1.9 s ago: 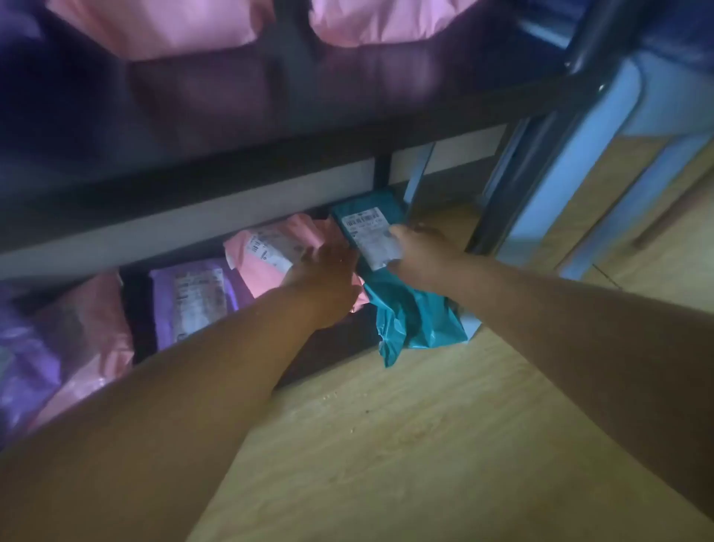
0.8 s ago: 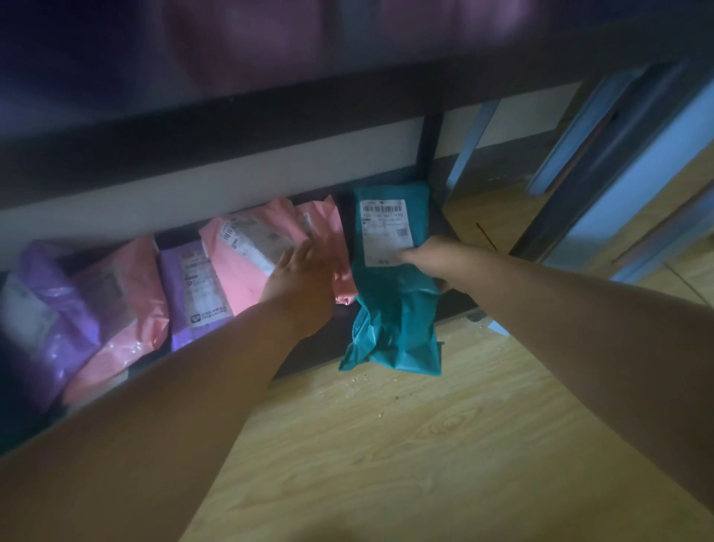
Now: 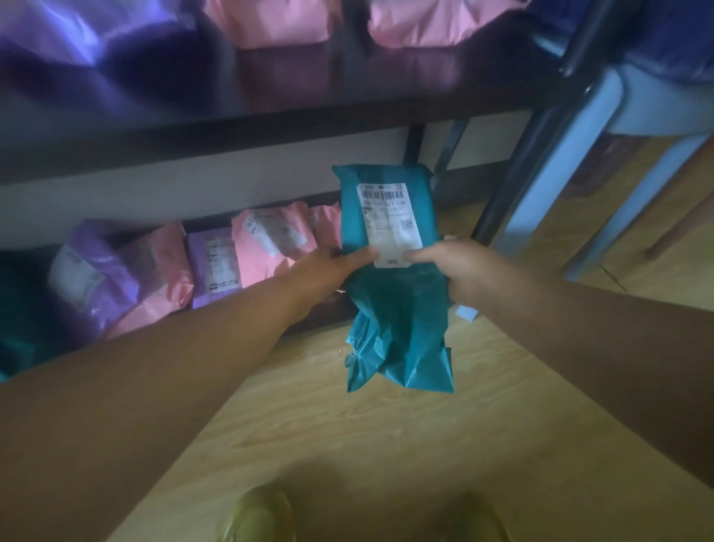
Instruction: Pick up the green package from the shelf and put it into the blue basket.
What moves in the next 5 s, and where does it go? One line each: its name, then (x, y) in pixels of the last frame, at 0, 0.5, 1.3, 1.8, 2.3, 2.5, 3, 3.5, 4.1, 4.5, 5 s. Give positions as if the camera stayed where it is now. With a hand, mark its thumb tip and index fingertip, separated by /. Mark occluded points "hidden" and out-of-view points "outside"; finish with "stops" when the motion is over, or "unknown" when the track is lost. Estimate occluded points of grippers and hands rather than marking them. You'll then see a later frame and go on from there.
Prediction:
green mailer with crumpled end: (394, 272) (393, 297) (380, 274) (402, 246) (394, 246) (398, 267) stops
pink mailer with white label: (273, 242) (273, 242) (273, 242) (273, 242) (273, 242) (273, 242) (272, 245) (286, 241) (304, 244) (308, 246) (371, 216)
left hand: (377, 247)/(367, 256) (374, 287)/(371, 276) (367, 264)/(363, 267) (372, 244)/(373, 252) (311, 222)/(312, 217) (251, 259)/(257, 246) (257, 269)/(260, 270) (284, 269)/(284, 270) (316, 272)/(315, 262) (326, 264)/(322, 262) (331, 248)/(331, 236)
right hand: (401, 260)/(404, 252) (404, 289)/(395, 264) (394, 281)/(397, 271) (425, 257)/(414, 241) (403, 236)/(400, 217) (346, 238)/(342, 216) (298, 251)/(308, 251) (318, 288)/(313, 273) (339, 288)/(333, 268) (342, 289)/(342, 271) (394, 240)/(391, 236)

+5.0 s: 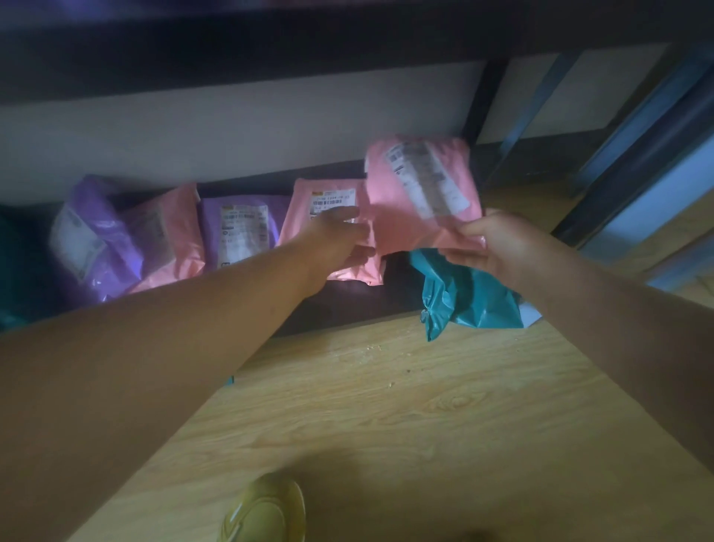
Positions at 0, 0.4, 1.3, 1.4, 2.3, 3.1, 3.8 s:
pink mailer with white label: (424, 196) (444, 200) (442, 211) stops
pink mailer with yellow-logo label: (331, 224) (331, 224) (327, 237) (321, 242) (293, 245) (315, 251) (447, 163)
left hand: (370, 234)/(370, 217) (356, 246)/(373, 228) (292, 249)/(290, 258) (286, 257)/(285, 263) (272, 289)/(273, 275) (291, 279)/(292, 274) (409, 198)/(410, 199)
right hand: (450, 229)/(444, 223) (471, 227)/(486, 221) (348, 269)/(351, 259) (342, 265)/(344, 263) (320, 288)/(332, 264) (343, 272)/(359, 246) (474, 177)/(485, 157)

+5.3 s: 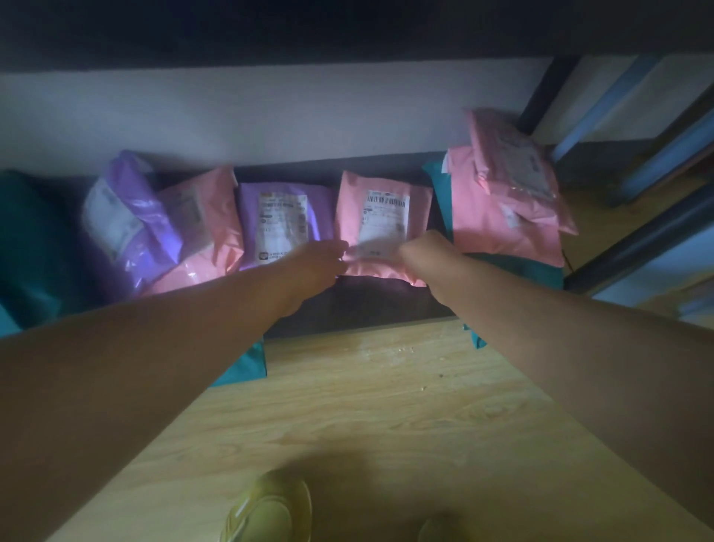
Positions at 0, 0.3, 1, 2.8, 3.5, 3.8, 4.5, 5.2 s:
pink mailer with white label: hidden (388, 229) (358, 203) (387, 211) (393, 204) stops
purple mailer with white label: (284, 224) (284, 224) (284, 224) (284, 224) (281, 235) (287, 242) (228, 258) (179, 264)

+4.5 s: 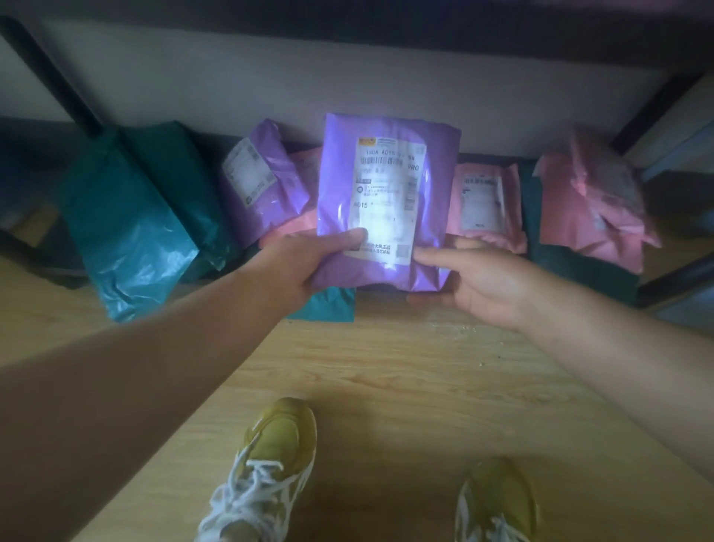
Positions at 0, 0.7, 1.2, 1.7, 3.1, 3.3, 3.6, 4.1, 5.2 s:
purple mailer with white label: (386, 201) (350, 196) (411, 205) (419, 187) (389, 170) stops
purple mailer with white label: (262, 179) (262, 179) (262, 179) (262, 179) (253, 171) (267, 172) (288, 160) (318, 213) (345, 193)
left hand: (368, 239)/(367, 234) (332, 218)/(343, 220) (388, 233)/(389, 225) (376, 226)/(386, 213) unknown
right hand: (407, 256)/(400, 250) (392, 260)/(387, 235) (428, 239)/(427, 228) (448, 233)/(453, 202) (300, 199)/(291, 197) (314, 193)/(297, 179) (351, 202)/(340, 184) (362, 227)/(359, 220) (394, 245)/(394, 229)

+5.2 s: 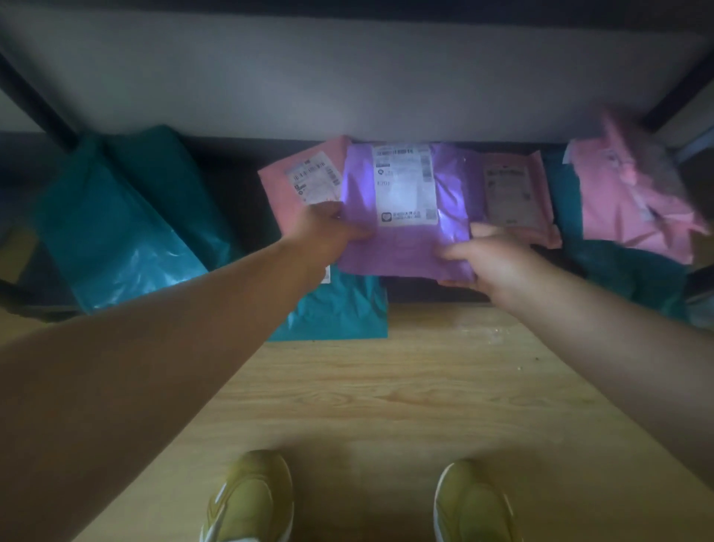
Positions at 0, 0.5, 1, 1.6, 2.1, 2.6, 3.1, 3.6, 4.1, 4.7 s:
purple mailer with white label: (406, 210) (424, 174) (410, 164) (410, 164) (410, 164) (410, 164) (410, 164) (410, 164) (410, 164) (405, 181)
pink mailer with orange handwriting: (309, 184) (309, 184) (302, 189) (280, 189) (262, 206) (315, 227) (358, 205) (386, 185) (386, 181) (240, 205)
large flat green mailer: (340, 296) (340, 296) (340, 296) (340, 296) (340, 296) (340, 296) (340, 296) (324, 248) (320, 235) (301, 236)
left hand: (377, 233)/(365, 225) (309, 218)/(312, 199) (296, 222)/(284, 216) (295, 219)/(297, 216) (287, 210)/(308, 211) (317, 212)/(329, 214) (313, 238)/(318, 232) (283, 247)/(274, 248) (288, 229)/(290, 226) (251, 229)/(257, 225)
right hand: (432, 254)/(431, 236) (461, 213)/(468, 200) (357, 197)/(355, 169) (349, 214)/(340, 188) (355, 243)/(352, 221) (382, 277)/(373, 255) (401, 241)/(405, 219) (422, 206)/(431, 186) (416, 207)/(426, 188) (433, 176)/(441, 147)

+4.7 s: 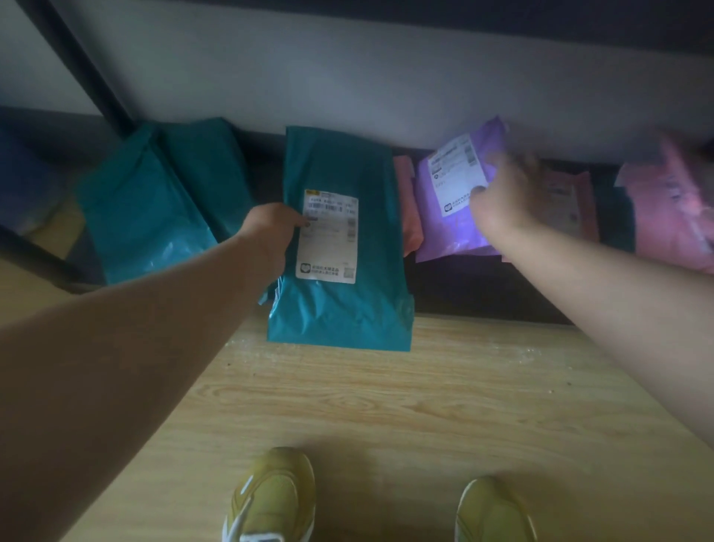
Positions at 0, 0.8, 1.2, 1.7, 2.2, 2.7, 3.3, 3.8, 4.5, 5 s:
purple mailer with white label: (463, 192) (444, 190) stops
large flat green mailer: (344, 238) (373, 218) (390, 207) (386, 211) (360, 232) (329, 232) (271, 254) stops
bulky green mailer with two stickers: (209, 177) (209, 177) (209, 177) (209, 177) (209, 177) (209, 177) (209, 177) (218, 212) (220, 200) (255, 205)
left hand: (297, 227)/(304, 224) (325, 228)/(337, 216) (350, 258)/(362, 241) (340, 270)/(353, 258) (318, 248)/(314, 233) (273, 252)/(276, 238) (195, 233)/(194, 207) (193, 257)/(184, 237) (157, 211)/(168, 215) (244, 170)/(266, 204)
right hand: (485, 189)/(494, 161) (433, 201)/(444, 198) (428, 257)/(434, 239) (421, 266)/(414, 244) (394, 253)/(396, 229) (359, 247)/(359, 228) (309, 203)/(317, 180) (224, 243)/(233, 257) (224, 229)/(231, 224) (267, 295)/(287, 224)

